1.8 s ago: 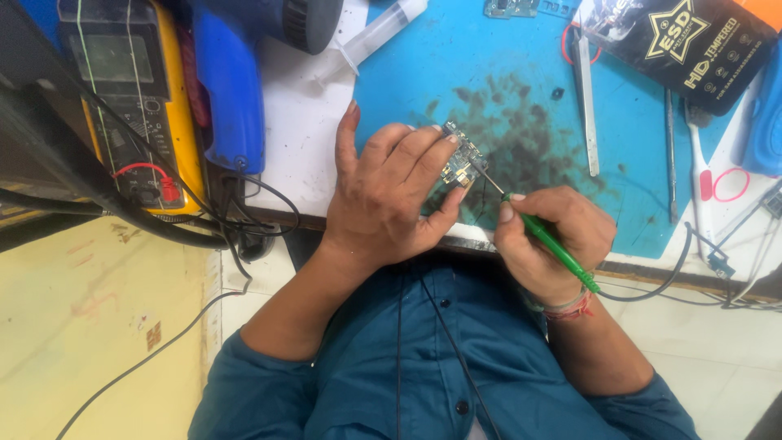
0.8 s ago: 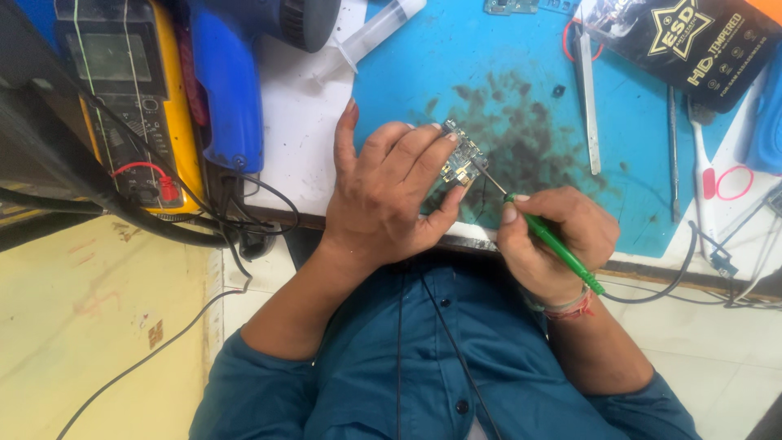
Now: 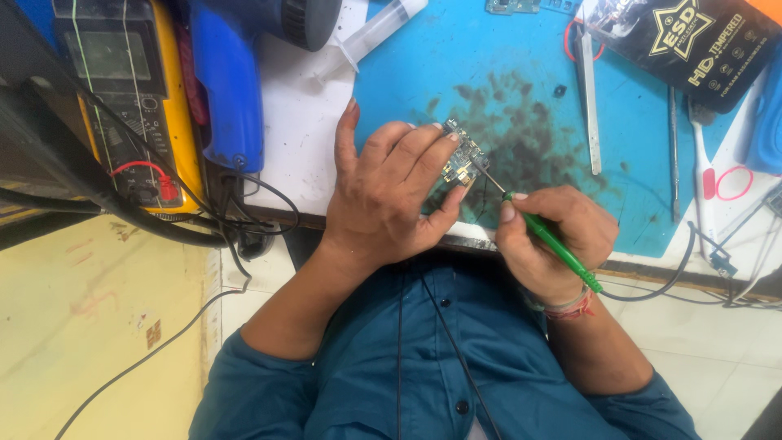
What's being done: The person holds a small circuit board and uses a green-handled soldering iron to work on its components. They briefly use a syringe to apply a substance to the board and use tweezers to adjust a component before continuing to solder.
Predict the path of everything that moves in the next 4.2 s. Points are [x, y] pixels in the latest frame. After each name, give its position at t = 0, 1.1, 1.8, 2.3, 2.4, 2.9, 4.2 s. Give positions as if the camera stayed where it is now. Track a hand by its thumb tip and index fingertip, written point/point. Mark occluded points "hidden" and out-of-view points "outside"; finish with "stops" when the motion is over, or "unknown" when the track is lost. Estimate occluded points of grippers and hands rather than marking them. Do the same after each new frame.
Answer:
right hand: [508, 201]/[523, 200] [508, 201]/[523, 200] [509, 200]/[525, 199] [509, 200]/[523, 199] [513, 199]/[526, 200] [526, 196]/[540, 191] [525, 193]/[540, 191]

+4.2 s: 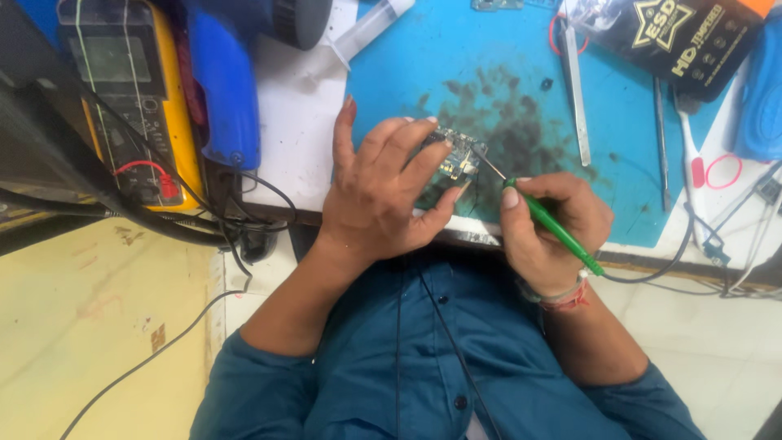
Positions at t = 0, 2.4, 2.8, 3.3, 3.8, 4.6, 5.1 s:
green-handled soldering iron: [539, 211] outside [624, 175] [546, 194] [632, 241] [583, 206] [556, 187]
right hand: [513, 188]/[528, 185] outside [596, 153]/[607, 112] [525, 181]/[527, 153] [623, 213]/[633, 179] outside [546, 180]/[547, 155]

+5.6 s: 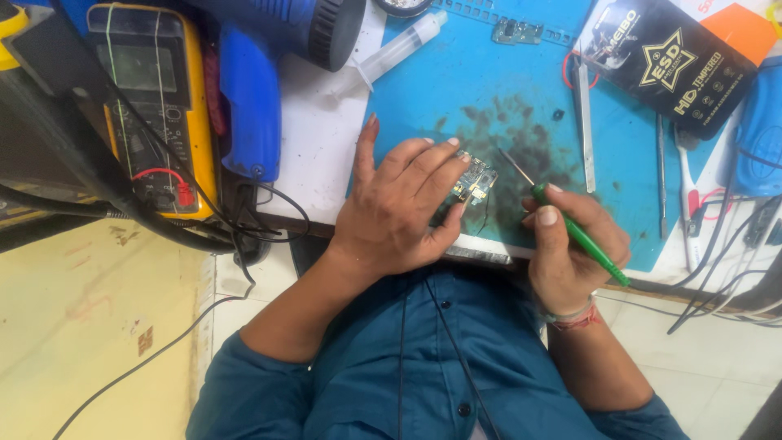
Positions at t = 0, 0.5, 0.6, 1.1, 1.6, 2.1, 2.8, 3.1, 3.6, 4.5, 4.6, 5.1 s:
right hand: [548, 204]/[551, 186] [541, 206]/[551, 190] [540, 206]/[551, 192] [540, 206]/[551, 193] [539, 205]/[551, 197] [538, 206]/[549, 197] stops

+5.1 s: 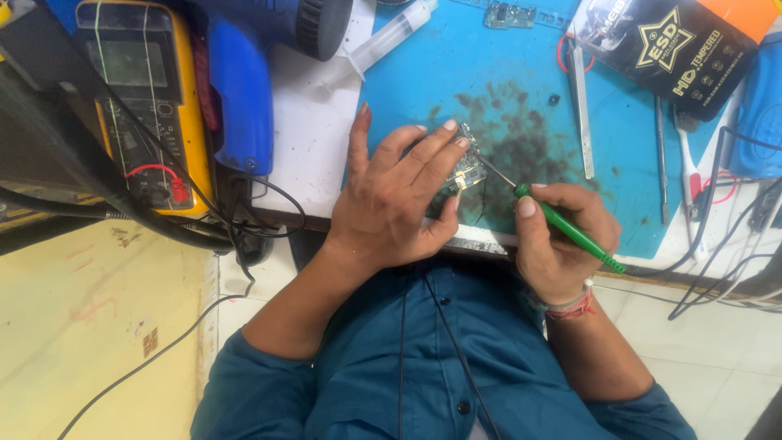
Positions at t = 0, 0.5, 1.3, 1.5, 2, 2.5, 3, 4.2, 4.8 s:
left hand: [453, 198]/[464, 141] [454, 199]/[463, 145] [453, 201]/[457, 153] [453, 201]/[457, 154] [457, 201]/[460, 139] [457, 199]/[453, 150] [456, 209]/[445, 151] [456, 195]/[454, 160] [456, 200]/[458, 164]
right hand: [529, 195]/[540, 188] [535, 196]/[545, 195] [525, 192]/[535, 187] [529, 192]/[541, 185] [534, 198]/[545, 188] [526, 202]/[531, 190] [528, 202]/[536, 191] [530, 201]/[546, 199] [532, 204]/[548, 202]

